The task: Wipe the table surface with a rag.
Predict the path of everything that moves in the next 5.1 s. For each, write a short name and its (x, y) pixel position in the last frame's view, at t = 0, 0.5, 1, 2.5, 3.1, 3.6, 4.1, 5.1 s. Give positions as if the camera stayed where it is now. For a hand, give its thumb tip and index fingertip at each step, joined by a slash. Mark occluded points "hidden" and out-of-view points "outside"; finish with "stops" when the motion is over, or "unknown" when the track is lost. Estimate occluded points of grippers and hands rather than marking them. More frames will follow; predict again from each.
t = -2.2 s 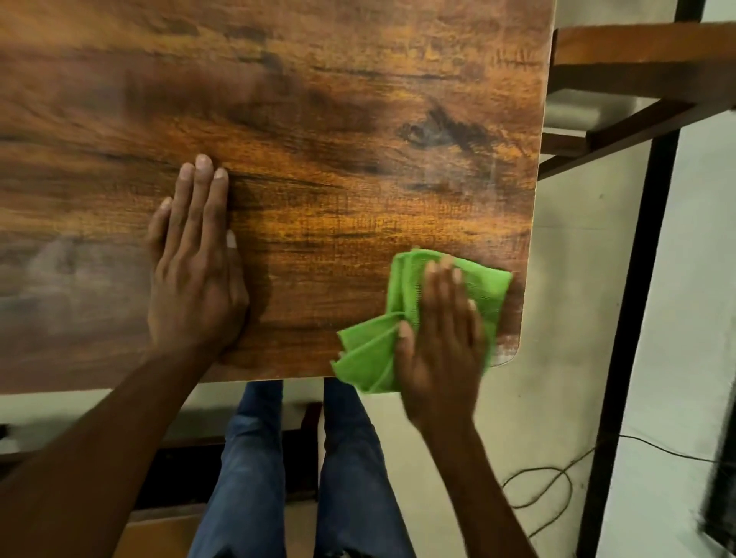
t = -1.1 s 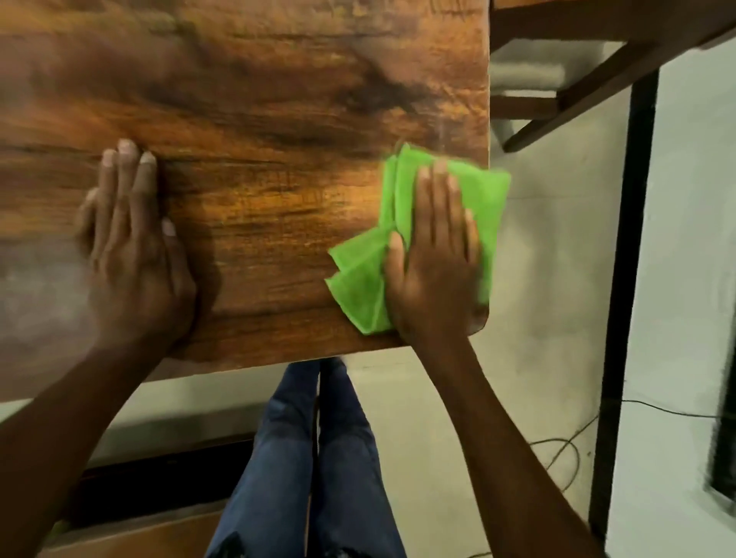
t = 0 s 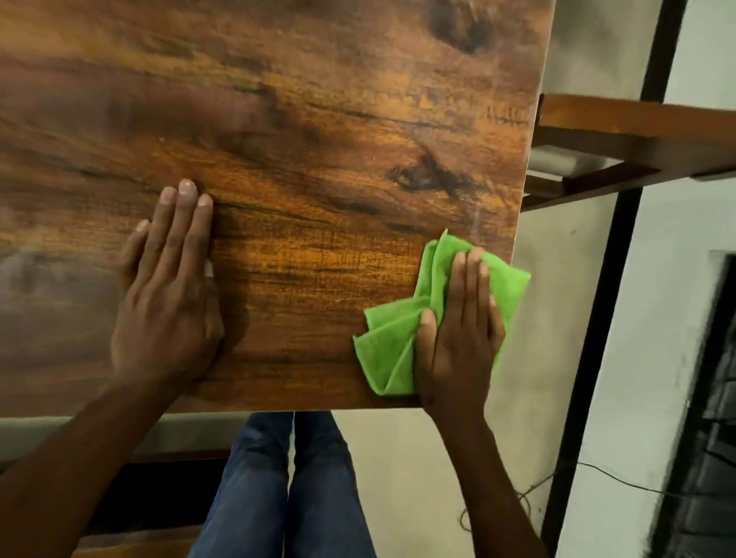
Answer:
green cleaning rag: (444, 314) (432, 279) (360, 227) (408, 198) (460, 259) (469, 345) (488, 162) (472, 143)
left hand: (200, 260)/(193, 196) (203, 263)/(196, 197) (203, 268)/(192, 198) (202, 269)/(192, 203) (240, 263)/(223, 206) (423, 301)/(401, 252) (425, 299)/(395, 250) unknown
right hand: (432, 308)/(466, 259) (417, 277)/(455, 225) (337, 217)/(379, 160) (392, 193)/(414, 129) (440, 255)/(475, 199) (448, 344)/(479, 292) (472, 159)/(496, 88) (456, 168)/(412, 119)

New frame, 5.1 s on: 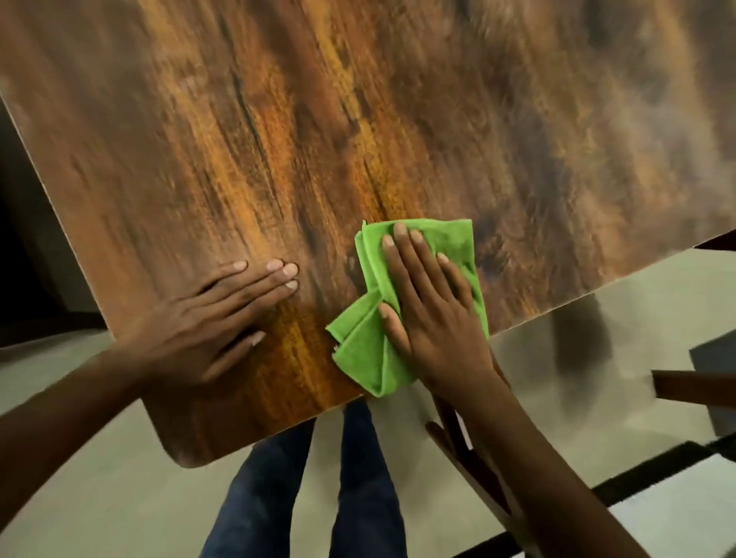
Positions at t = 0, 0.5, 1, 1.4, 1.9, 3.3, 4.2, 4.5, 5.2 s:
green cleaning rag: (409, 299) (414, 245) (433, 278) (444, 280) (420, 193) (485, 238) (516, 124) (584, 212) (609, 145)
right hand: (384, 299)/(397, 239) (388, 246)/(395, 187) (405, 271)/(416, 209) (417, 278)/(426, 221) (389, 188)/(399, 126) (456, 237)/(463, 174) (492, 122)/(500, 59) (566, 209)/(579, 149) (592, 133)/(599, 81)

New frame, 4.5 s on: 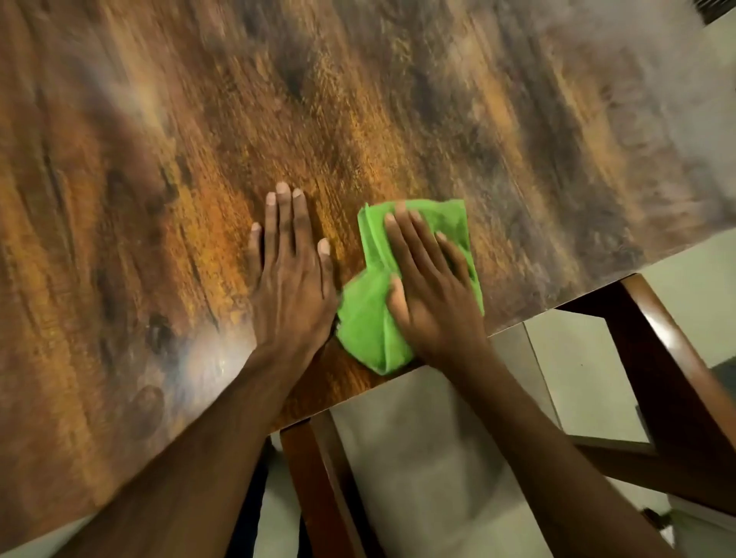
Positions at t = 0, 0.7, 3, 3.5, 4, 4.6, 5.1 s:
green cleaning rag: (412, 278) (428, 217) (529, 201) stops
right hand: (396, 275)/(402, 218) (411, 203)/(420, 155) unknown

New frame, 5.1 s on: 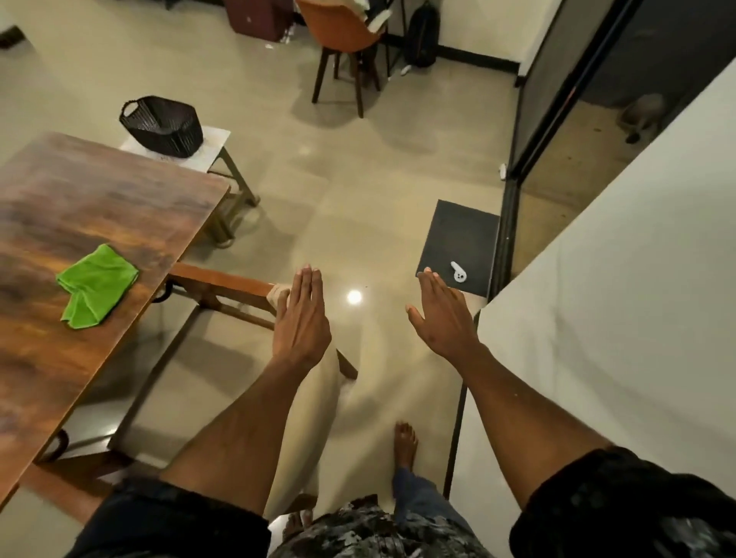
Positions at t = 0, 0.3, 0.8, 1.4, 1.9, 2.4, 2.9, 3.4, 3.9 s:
left hand: (312, 311)/(309, 266) (341, 284)/(331, 244) (338, 235)/(322, 203) (324, 161)/(301, 134) (282, 155)/(250, 138) (227, 170)/(187, 154) (182, 190)/(138, 185) (154, 221)/(121, 242) (85, 300)/(55, 311)
right hand: (411, 304)/(424, 275) (424, 259)/(430, 233) (397, 200)/(394, 180) (371, 134)/(362, 116) (304, 118)/(285, 104) (242, 110)/(221, 95) (190, 136)/(166, 129) (161, 188)/(139, 187) (80, 273)/(56, 267)

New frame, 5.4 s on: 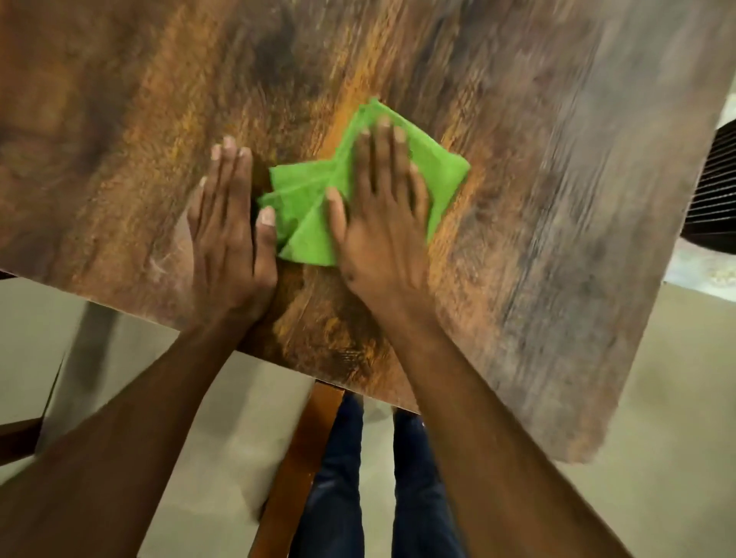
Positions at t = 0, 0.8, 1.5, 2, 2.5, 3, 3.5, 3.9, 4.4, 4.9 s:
green cleaning rag: (363, 186) (492, 180) (483, 263) (334, 302) (530, 250) (492, 387) (581, 244) (537, 346) (539, 316) (534, 220)
left hand: (256, 206)/(232, 147) (275, 210)/(257, 157) (276, 212)/(257, 157) (272, 213)/(262, 160) (294, 225)/(280, 165) (459, 231)/(460, 178) stops
right hand: (337, 187)/(376, 130) (483, 158)/(526, 125) (476, 255)/(520, 209) (298, 307)/(341, 246) (533, 242)/(570, 197) (476, 379)/(521, 333) (582, 230)/(630, 189) (528, 328)/(573, 281) (536, 300)/(584, 259) (524, 198)/(564, 144)

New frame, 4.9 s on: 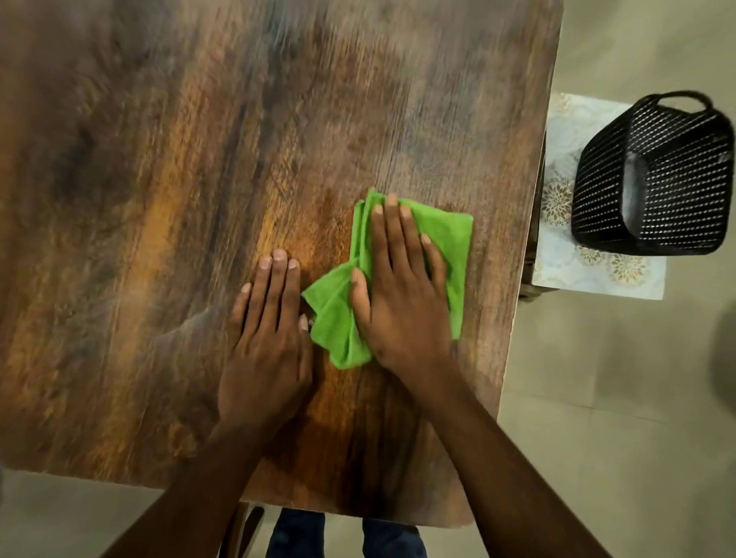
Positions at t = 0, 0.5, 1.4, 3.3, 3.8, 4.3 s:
green cleaning rag: (393, 276) (452, 177) (365, 233) hidden hidden (444, 283)
right hand: (360, 266)/(387, 209) (434, 168)/(459, 115) (338, 243)/(309, 188) unknown

